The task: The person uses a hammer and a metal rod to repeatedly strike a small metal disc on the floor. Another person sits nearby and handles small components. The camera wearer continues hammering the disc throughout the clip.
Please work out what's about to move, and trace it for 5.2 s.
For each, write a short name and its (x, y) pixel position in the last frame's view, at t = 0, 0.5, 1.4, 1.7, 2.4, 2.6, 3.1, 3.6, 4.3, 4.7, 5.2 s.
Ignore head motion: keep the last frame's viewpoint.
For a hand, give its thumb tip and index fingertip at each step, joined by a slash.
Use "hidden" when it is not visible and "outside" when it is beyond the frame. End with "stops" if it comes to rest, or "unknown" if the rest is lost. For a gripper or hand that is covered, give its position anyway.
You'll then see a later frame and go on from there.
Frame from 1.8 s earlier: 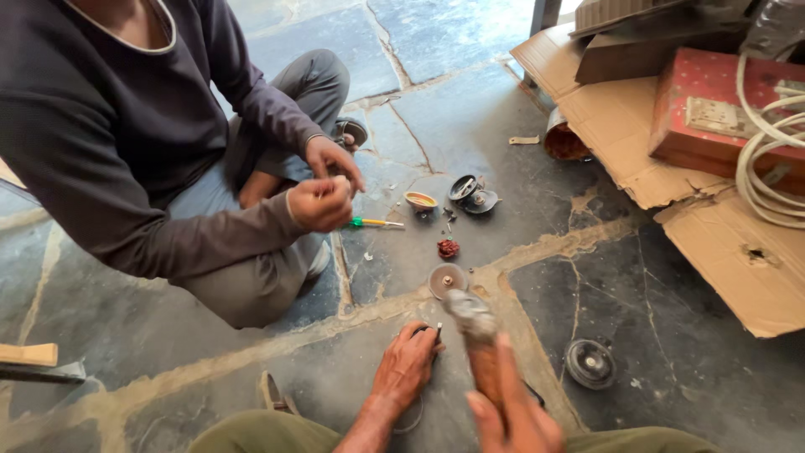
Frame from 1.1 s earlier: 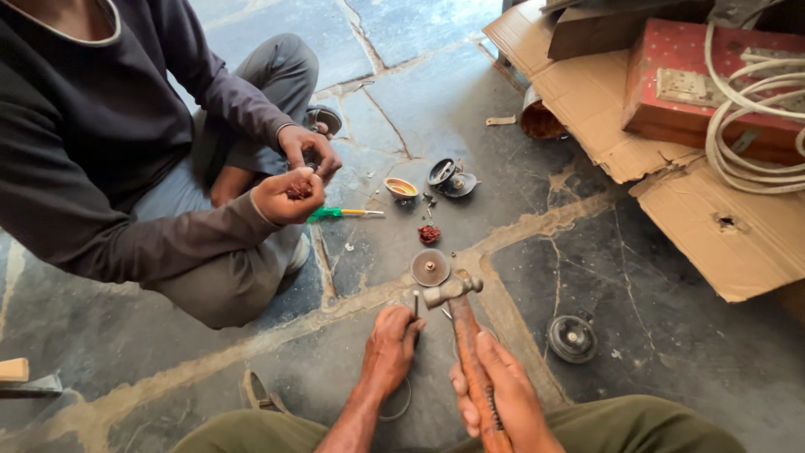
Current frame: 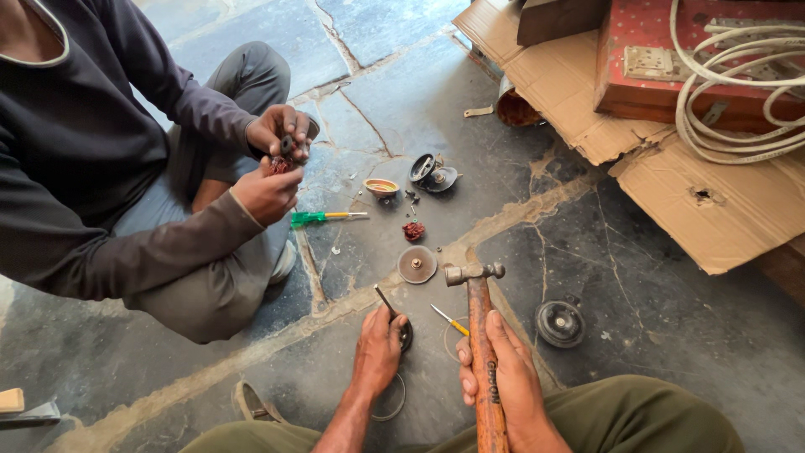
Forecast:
ball-peen hammer with wooden handle: (482, 327) (478, 326) (441, 332) (435, 334) (445, 335) (471, 315) (471, 317) (471, 318) (459, 326) (444, 335) (483, 337)
dark metal disc with protruding rod: (401, 328) (402, 330) (413, 326) (413, 329) (405, 329) (399, 328) (400, 328) (404, 329) (414, 331) stops
left hand: (402, 318)/(397, 314) (404, 320)/(397, 320) (415, 331)/(409, 326) (414, 333)/(409, 325) (404, 325)/(401, 322) (389, 310)/(390, 316) (398, 310)/(396, 309) (404, 316)/(401, 315) (419, 326)/(412, 322) stops
right hand: (497, 315)/(469, 323) (492, 313)/(464, 315) (441, 356)/(451, 306) (436, 356)/(445, 308) (444, 355)/(455, 308) (468, 332)/(478, 292) (467, 328)/(471, 291) (464, 327)/(473, 294) (456, 348)/(469, 293) (447, 361)/(456, 308) (479, 368)/(500, 308)

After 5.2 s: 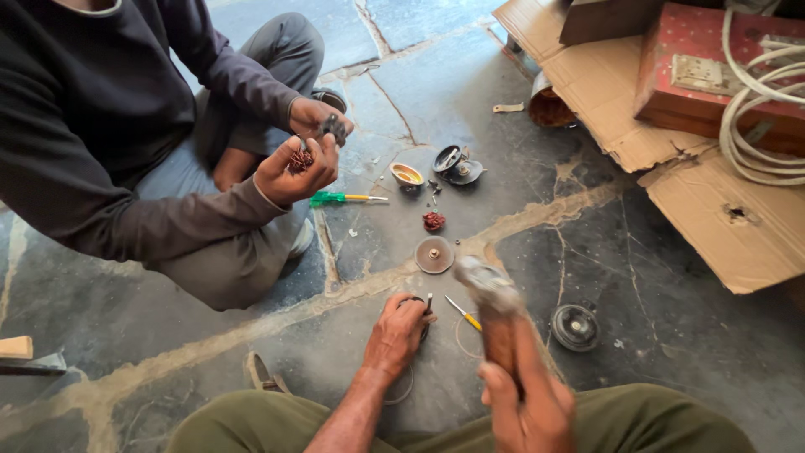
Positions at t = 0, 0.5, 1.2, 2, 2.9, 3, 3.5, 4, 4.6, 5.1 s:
ball-peen hammer with wooden handle: (498, 333) (487, 314) (488, 314) (459, 324) (499, 318) (492, 317) (483, 318) (455, 324) (461, 319) (486, 318)
left hand: (431, 318)/(424, 311) (419, 310)/(412, 307) (422, 313)/(412, 310) (429, 318)/(423, 311) (415, 308)/(408, 305) (415, 308)/(407, 306) (427, 315)/(414, 311) (425, 318)/(417, 313) (427, 316)/(420, 310) (418, 309)/(408, 308)
right hand: (492, 363)/(519, 306) (484, 336)/(495, 296) (482, 328)/(487, 290) (458, 347)/(469, 298) (494, 319)/(494, 287) (487, 321)/(491, 290) (474, 333)/(488, 292) (456, 347)/(467, 297) (457, 346)/(473, 294) (481, 329)/(491, 291)

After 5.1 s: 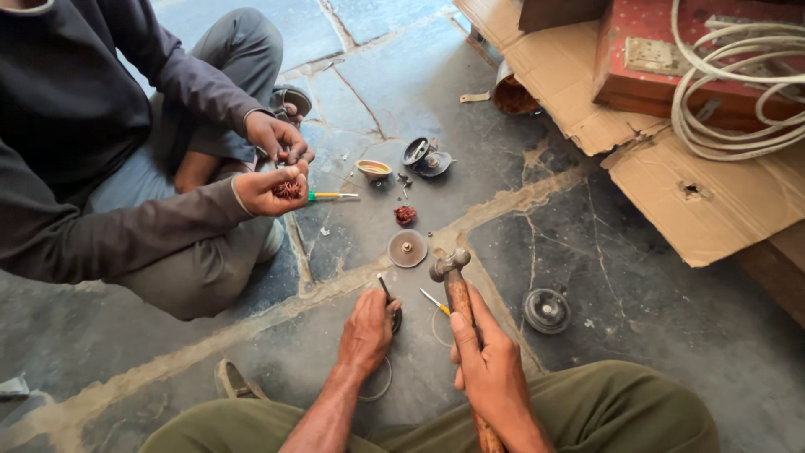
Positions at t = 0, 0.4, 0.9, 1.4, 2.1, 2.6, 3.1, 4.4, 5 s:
ball-peen hammer with wooden handle: (460, 307) (455, 309) (440, 314) (446, 312) (455, 307) (472, 308) (470, 308) (421, 323) (458, 308)
right hand: (455, 319)/(464, 281) (448, 323)/(457, 282) (437, 332)/(453, 283) (446, 343)/(463, 287) (450, 319)/(451, 281) (473, 307)/(465, 281) (469, 308)/(464, 280) (421, 344)/(432, 302) (451, 313)/(457, 281)

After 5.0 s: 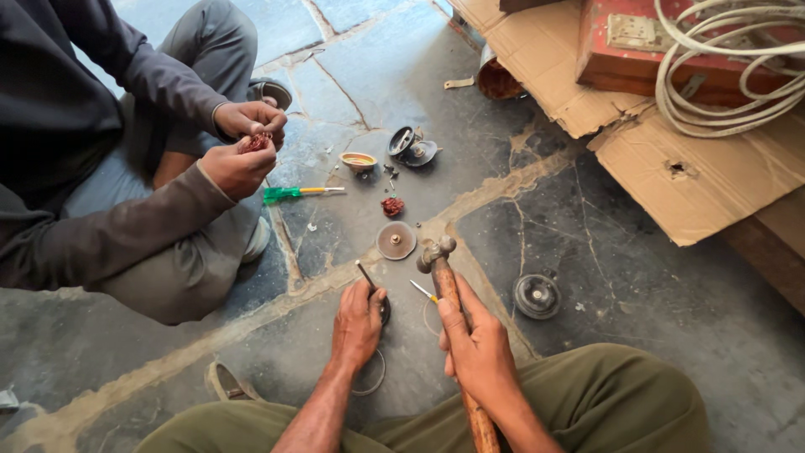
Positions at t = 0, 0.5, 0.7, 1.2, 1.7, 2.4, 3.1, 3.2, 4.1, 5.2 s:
ball-peen hammer with wooden handle: (449, 298) (451, 298) (450, 298) (445, 299) (434, 307) (456, 295) (455, 298) (453, 298) (426, 306) (462, 292)
left hand: (381, 293)/(375, 289) (382, 293)/(375, 293) (383, 294)/(376, 292) (393, 301)/(383, 297) (401, 305)/(390, 300) (383, 293)/(376, 291) (384, 294)/(377, 293) (383, 294)/(378, 293) (397, 304)/(391, 294) (380, 290)/(376, 289)
right hand: (442, 304)/(447, 271) (444, 304)/(451, 271) (442, 304)/(449, 271) (437, 312)/(449, 270) (432, 327)/(445, 280) (450, 300)/(453, 268) (449, 299)/(450, 269) (448, 300)/(449, 269) (427, 325)/(438, 279) (460, 295)/(458, 266)

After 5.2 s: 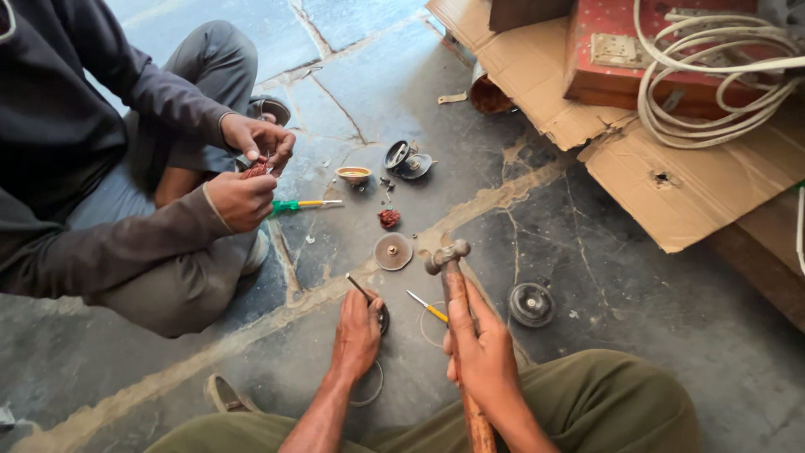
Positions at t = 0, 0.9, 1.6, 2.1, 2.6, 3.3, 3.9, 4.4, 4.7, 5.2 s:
ball-peen hammer with wooden handle: (458, 301) (441, 306) (409, 311) (409, 308) (467, 307) (452, 302) (418, 307) (430, 309) (476, 304) (464, 305)
left hand: (377, 301)/(374, 299) (393, 312)/(385, 302) (394, 313)/(387, 304) (392, 313)/(385, 302) (377, 301)/(370, 294) (389, 312)/(382, 296) (397, 311)/(388, 299) (396, 312)/(387, 298) (384, 304)/(378, 299) (387, 307)/(379, 299)
right hand: (455, 304)/(454, 276) (438, 319)/(445, 281) (407, 327)/(415, 286) (408, 323)/(417, 283) (468, 291)/(458, 275) (447, 308)/(449, 273) (417, 327)/(428, 282) (428, 319)/(439, 286) (474, 288)/(465, 271) (465, 294)/(456, 273)

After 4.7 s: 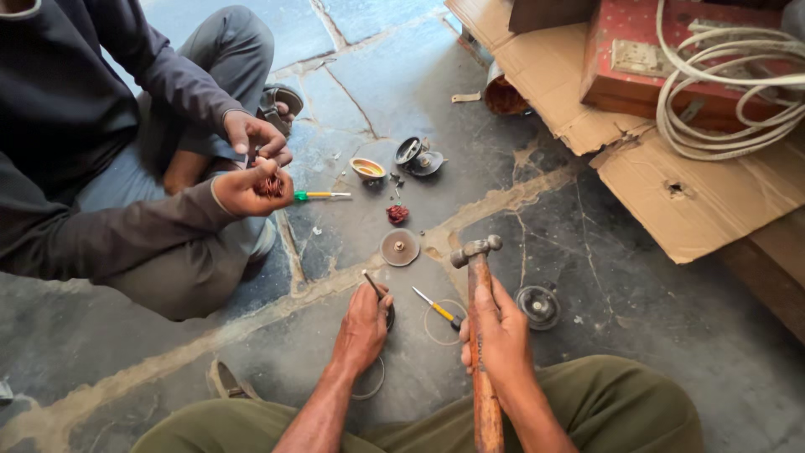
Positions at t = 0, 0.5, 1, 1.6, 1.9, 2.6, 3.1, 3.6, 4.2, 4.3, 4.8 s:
ball-peen hammer with wooden handle: (481, 305) (469, 305) (462, 302) (424, 307) (445, 296) (469, 307) (465, 307) (461, 306) (430, 307) (439, 303) (422, 316)
left hand: (387, 300)/(381, 294) (390, 303)/(382, 295) (394, 305)/(385, 295) (400, 307)/(392, 303) (400, 307)/(392, 301) (383, 296)/(377, 290) (387, 299)/(379, 291) (391, 305)/(384, 293) (401, 310)/(394, 300) stops
right hand: (481, 288)/(471, 271) (471, 293)/(463, 272) (461, 297)/(455, 272) (423, 325)/(432, 282) (436, 314)/(454, 266) (472, 295)/(464, 276) (469, 294)/(461, 275) (462, 297)/(452, 278) (425, 322)/(430, 290) (438, 320)/(444, 279) (423, 333)/(431, 298)

